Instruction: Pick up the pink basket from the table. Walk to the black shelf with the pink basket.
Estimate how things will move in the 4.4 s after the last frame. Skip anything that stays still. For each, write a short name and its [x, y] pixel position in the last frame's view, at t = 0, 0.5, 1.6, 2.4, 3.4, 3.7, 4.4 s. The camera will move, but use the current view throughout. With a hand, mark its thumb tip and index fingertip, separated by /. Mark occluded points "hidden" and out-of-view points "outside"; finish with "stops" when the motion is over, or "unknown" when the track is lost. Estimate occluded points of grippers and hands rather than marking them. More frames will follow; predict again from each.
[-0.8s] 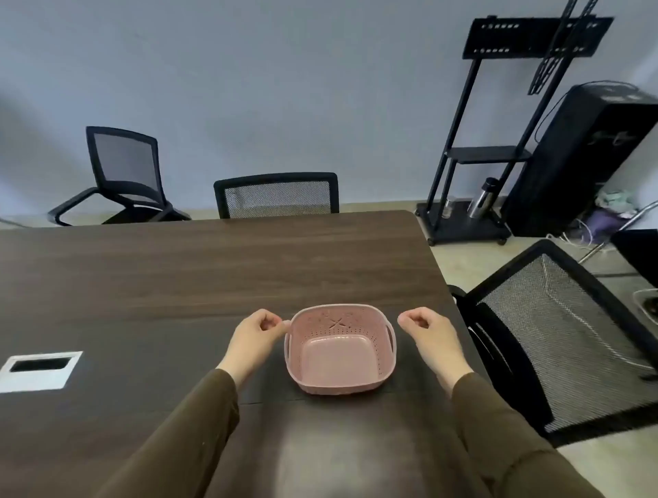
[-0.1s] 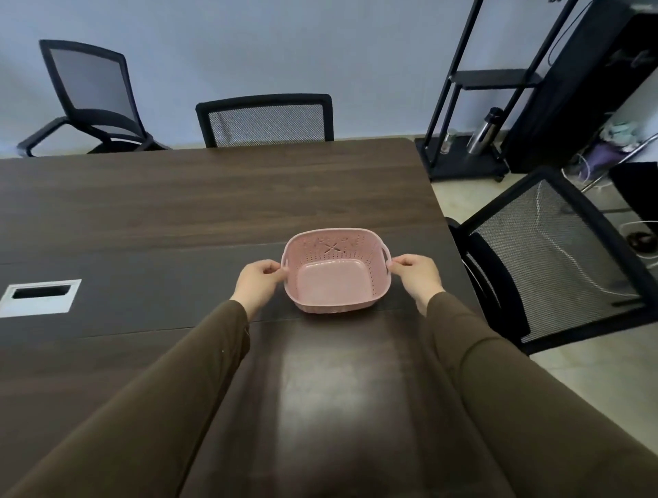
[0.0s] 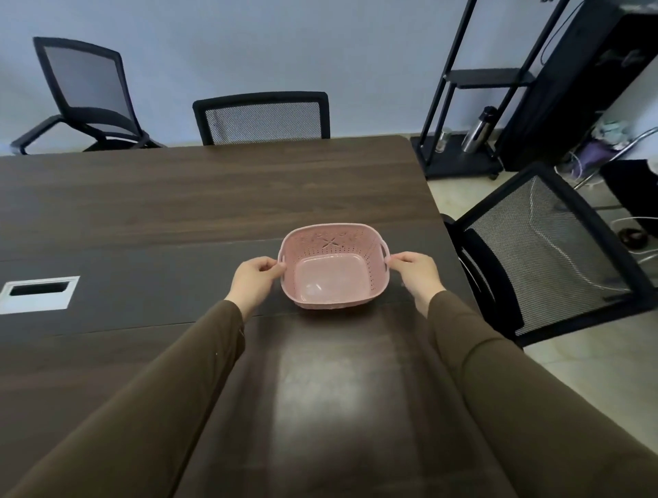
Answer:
pink plastic basket: [333, 266] [367, 329] outside outside outside outside [586, 41]
left hand: [283, 264]/[284, 275] [304, 317]/[305, 329] outside outside [650, 118]/[657, 122] [623, 91]/[625, 97] [559, 45]/[567, 44]
right hand: [388, 260]/[383, 262] [436, 330]/[428, 331] outside outside outside outside [607, 44]/[605, 46]

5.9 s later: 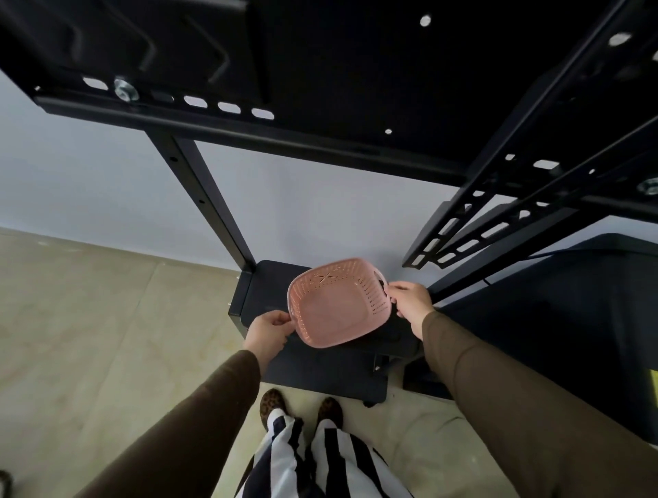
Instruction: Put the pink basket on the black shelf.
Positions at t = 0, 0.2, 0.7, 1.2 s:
left hand: [295, 320]/[296, 324] [295, 317]/[293, 323] [292, 312]/[294, 315] [298, 301]/[297, 301]
right hand: [389, 289]/[386, 286] [394, 287]/[394, 281] [391, 289]/[387, 287] [396, 305]/[393, 300]

